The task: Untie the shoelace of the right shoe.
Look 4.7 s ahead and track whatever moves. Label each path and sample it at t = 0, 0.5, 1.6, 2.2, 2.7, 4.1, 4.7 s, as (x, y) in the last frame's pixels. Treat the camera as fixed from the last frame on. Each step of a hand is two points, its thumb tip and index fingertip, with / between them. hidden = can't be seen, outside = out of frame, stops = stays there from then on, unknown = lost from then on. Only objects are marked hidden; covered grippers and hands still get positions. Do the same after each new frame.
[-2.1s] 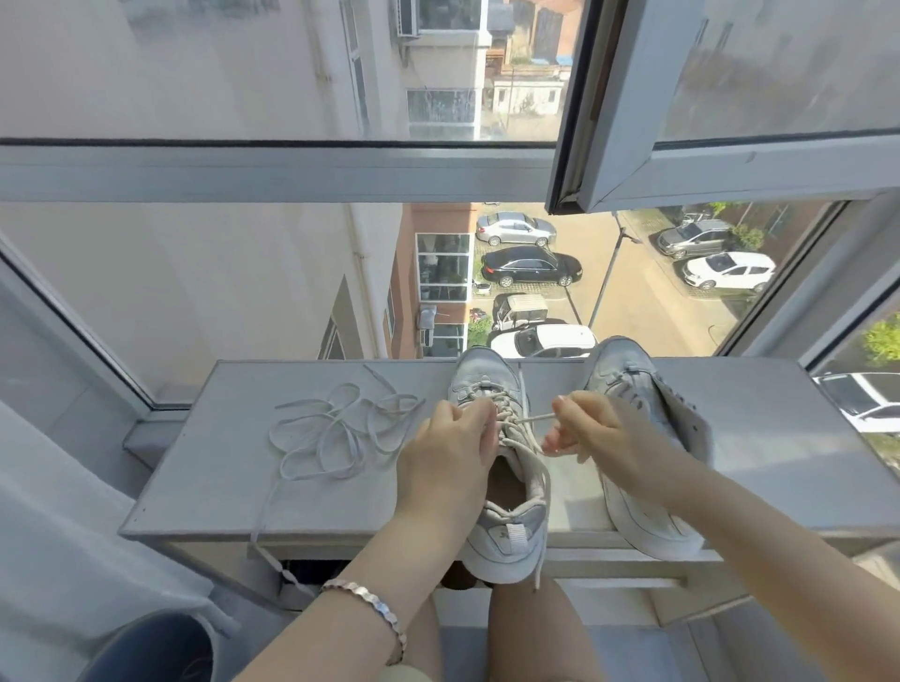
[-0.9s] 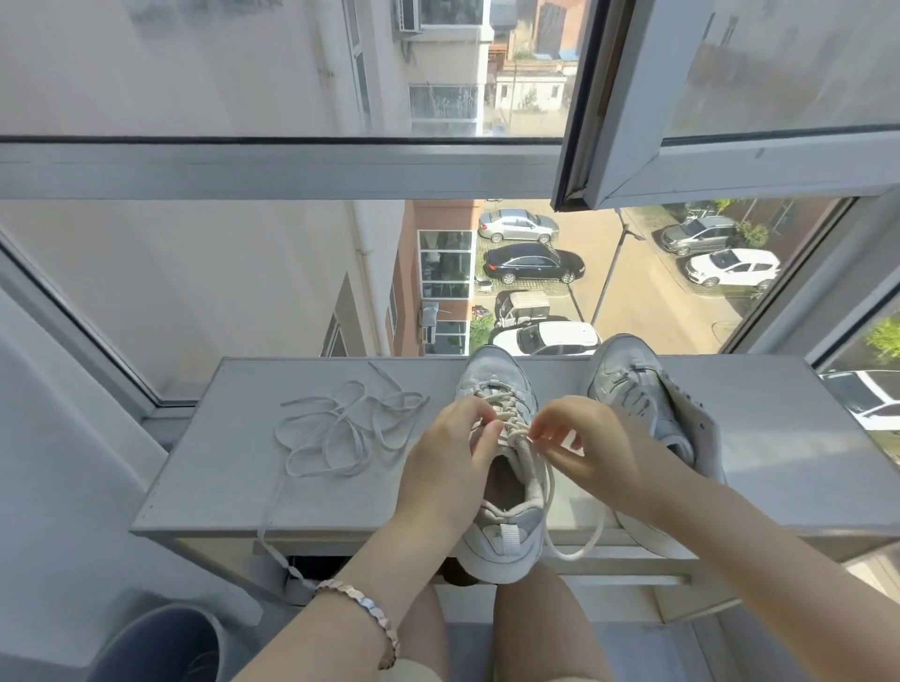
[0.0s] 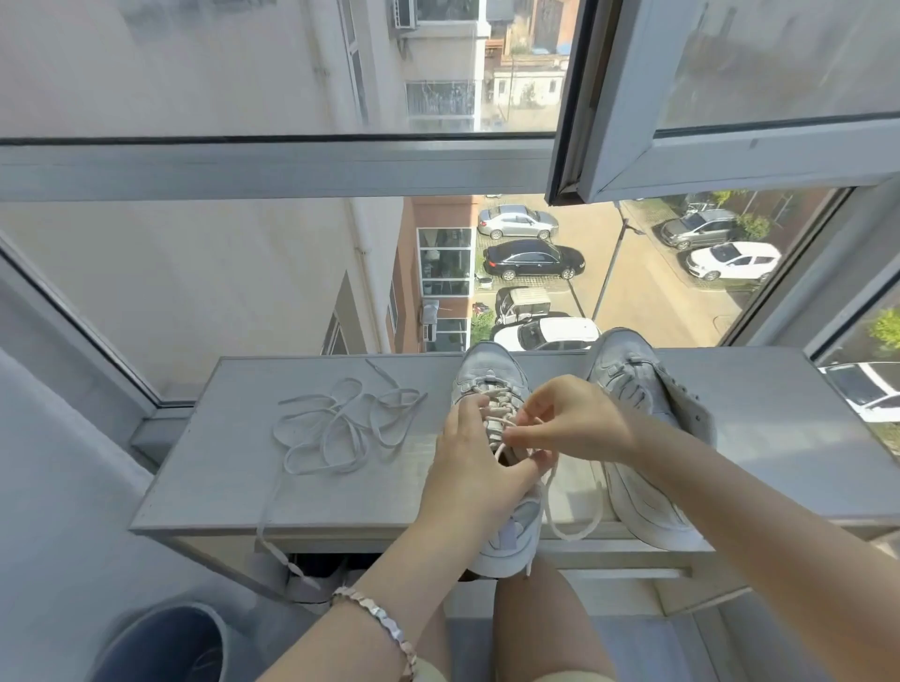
white shoelace: (509, 426) (504, 414) (548, 412) (526, 421) (546, 431) (516, 405) (536, 425)
left hand: (551, 447)/(499, 389) (545, 451)/(500, 401) (555, 442)/(500, 394) (487, 419)/(491, 391) (485, 417)/(490, 392) stops
right hand: (495, 428)/(515, 442) (506, 379)/(511, 392) (611, 326)/(639, 342) (528, 431)/(527, 421) (590, 398)/(606, 407) (530, 352)/(512, 361) (482, 397)/(473, 401)

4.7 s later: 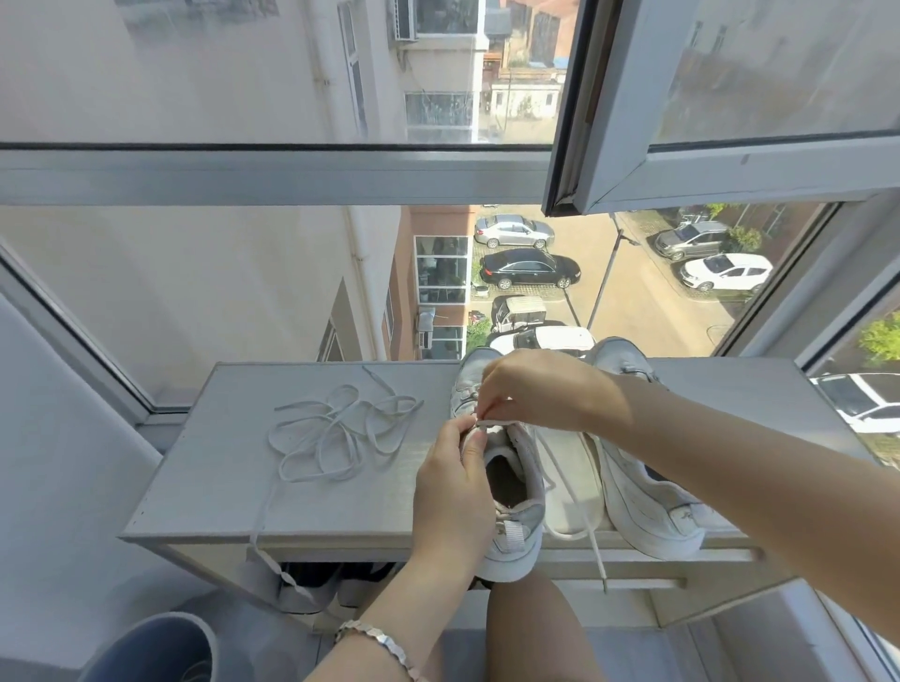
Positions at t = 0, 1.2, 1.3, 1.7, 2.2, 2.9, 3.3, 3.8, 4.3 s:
white shoelace: (532, 433) (504, 402) (515, 394) (492, 414) (508, 406) (522, 406) (503, 392) (475, 395) (464, 404)
left hand: (475, 423)/(489, 411) (481, 422)/(493, 414) (480, 422)/(491, 413) (479, 422)/(494, 416) (483, 420)/(490, 410) (504, 402)/(503, 404) (477, 375)/(473, 370) (435, 363)/(427, 383) (400, 391)/(391, 393)
right hand: (477, 404)/(469, 409) (511, 356)/(498, 357) (580, 324)/(562, 315) (478, 406)/(470, 402) (532, 349)/(527, 340) (514, 444)/(523, 449) (521, 447)/(525, 445) (520, 445)/(517, 436) (521, 445)/(514, 441)

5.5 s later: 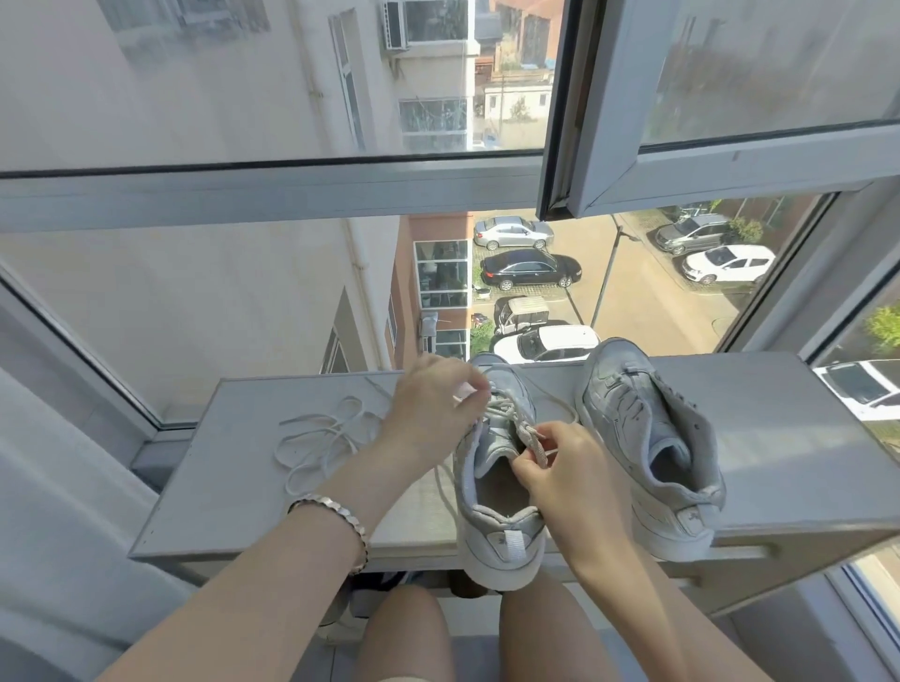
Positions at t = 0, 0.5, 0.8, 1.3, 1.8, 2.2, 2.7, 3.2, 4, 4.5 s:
white laced sneaker: (499, 471) (499, 472) (496, 471) (499, 472) (503, 473) (503, 472) (507, 473) (522, 475) (527, 470) (528, 471)
white shoelace: (495, 404) (492, 407) (481, 408) (483, 404) (469, 412) (480, 404) (495, 403) (513, 403) (507, 397) (525, 396)
left hand: (479, 385)/(483, 379) (451, 357)/(456, 373) (439, 388)/(439, 368) (467, 413)/(470, 403) (475, 417)/(478, 411) (474, 415)/(474, 406) (474, 415)/(478, 406) (484, 414)/(495, 419) (491, 415)/(502, 419) (502, 414)/(504, 411)
right hand: (521, 448)/(524, 433) (520, 451)/(523, 437) (517, 448)/(524, 432) (512, 433)/(494, 387) (476, 403)/(472, 407) (499, 382)/(488, 382) (510, 396)/(504, 412) (500, 378)/(503, 404) (486, 397)/(480, 382) (550, 358)/(543, 370)

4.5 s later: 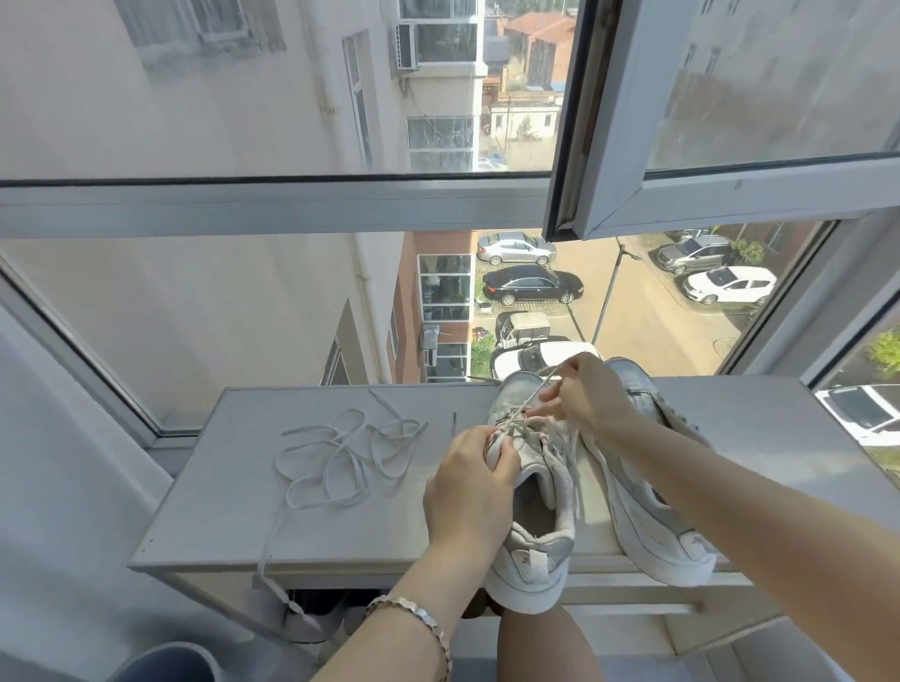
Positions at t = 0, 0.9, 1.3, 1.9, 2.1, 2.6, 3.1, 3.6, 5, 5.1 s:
white laced sneaker: (530, 491) (533, 491) (533, 490) (505, 499) (496, 499) (500, 502) stops
white shoelace: (527, 415) (535, 409) (505, 424) (499, 416) (496, 423) (475, 432) (510, 427) (506, 429) (511, 430) (515, 431)
left hand: (505, 432)/(506, 429) (505, 432)/(509, 434) (502, 431)/(503, 429) (466, 441)/(473, 458) (460, 443)/(467, 454) (475, 438)/(477, 439) (471, 440)/(478, 420) (473, 436)/(496, 418) (516, 427)/(503, 430) (507, 406)/(492, 421)
right hand: (553, 377)/(546, 389) (578, 365)/(570, 364) (498, 408)/(488, 405) (534, 385)/(518, 395) (537, 398)/(517, 405) (473, 429)/(474, 423) (524, 380)/(542, 392) (527, 453)/(541, 422) (520, 448)/(531, 452) (523, 450)/(533, 457)

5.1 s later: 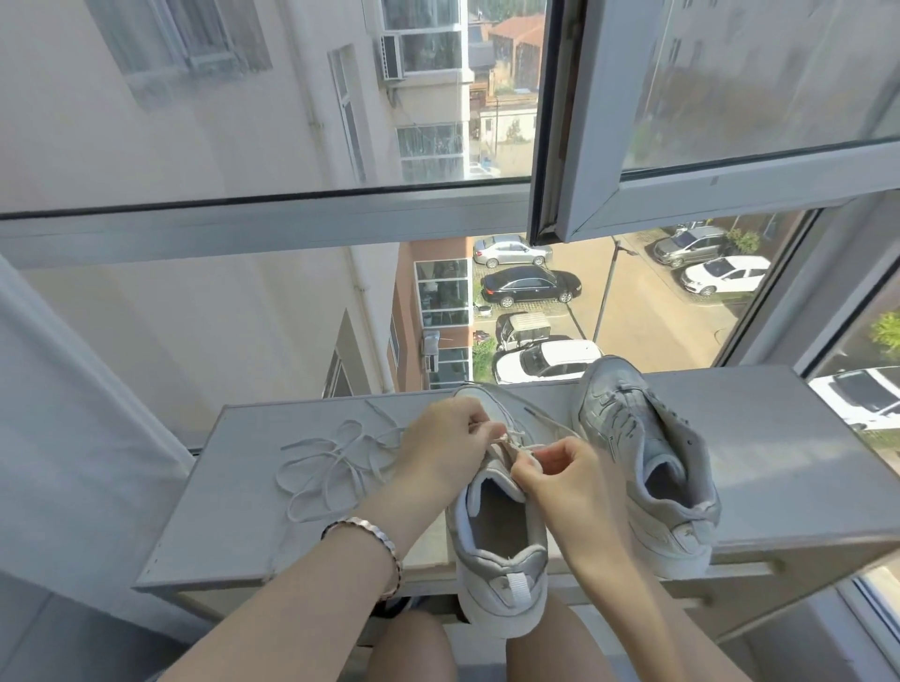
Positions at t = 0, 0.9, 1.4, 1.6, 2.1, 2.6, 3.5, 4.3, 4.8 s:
white shoelace: (509, 435) (488, 439) (461, 439) (471, 444) (501, 444) (477, 440) (471, 436) (509, 445) (479, 444)
left hand: (500, 410)/(485, 426) (468, 428)/(423, 425) (401, 398)/(391, 419) (458, 392)/(455, 374) (503, 441)/(486, 443) (468, 405)/(472, 389) (439, 407)/(433, 417) (479, 430)/(495, 443) (478, 436)/(466, 412)
right hand: (517, 452)/(527, 459) (529, 458)/(540, 469) (516, 457)/(527, 473) (509, 458)/(522, 470) (504, 459)/(518, 470) (506, 460)/(521, 469) (500, 458)/(514, 462) (496, 460)/(511, 463) (502, 466)/(516, 462)

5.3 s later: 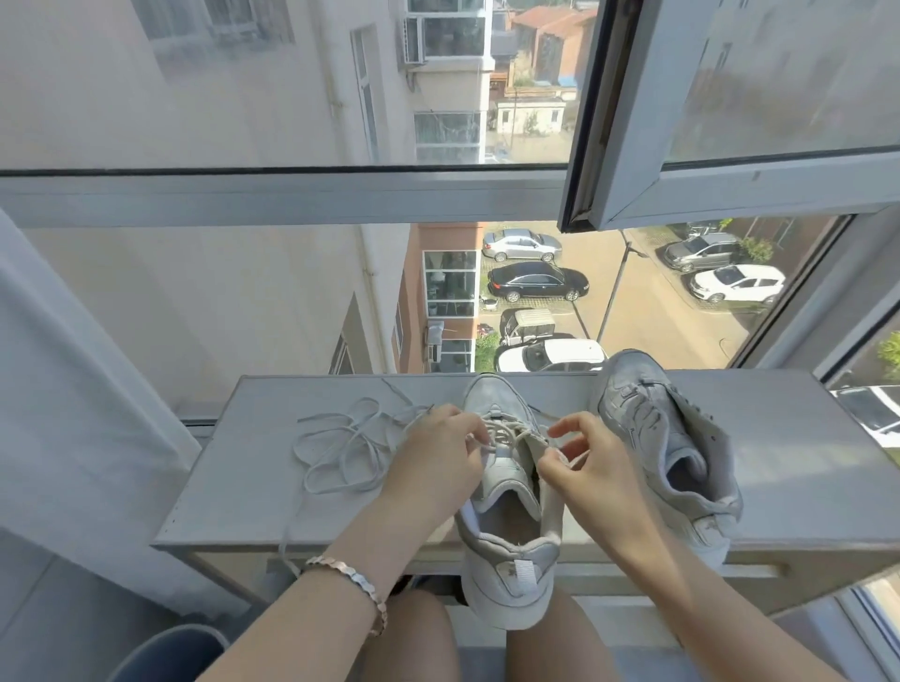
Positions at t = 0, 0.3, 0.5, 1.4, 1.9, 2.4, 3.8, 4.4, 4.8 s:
white laced sneaker: (506, 499) (504, 499) (514, 497) (505, 501) (505, 501) (504, 499) (476, 479) (484, 481) (484, 482)
white shoelace: (498, 432) (494, 432) (496, 432) (438, 430) (496, 431) (495, 430) (507, 411) (487, 416) (480, 417)
left hand: (469, 430)/(489, 434) (495, 442)/(469, 448) (500, 440)/(454, 450) (308, 393)/(322, 427) (500, 433)/(489, 402) (468, 429)/(478, 408) (418, 415)/(424, 404) (444, 416)/(448, 408) (448, 416)/(451, 412)
right hand: (541, 448)/(542, 435) (537, 452)/(536, 441) (552, 454)/(550, 439) (540, 452)/(536, 436) (517, 449)/(511, 438) (517, 427)/(517, 427) (594, 374)/(630, 433) (545, 392)/(551, 384) (504, 414)/(505, 427)

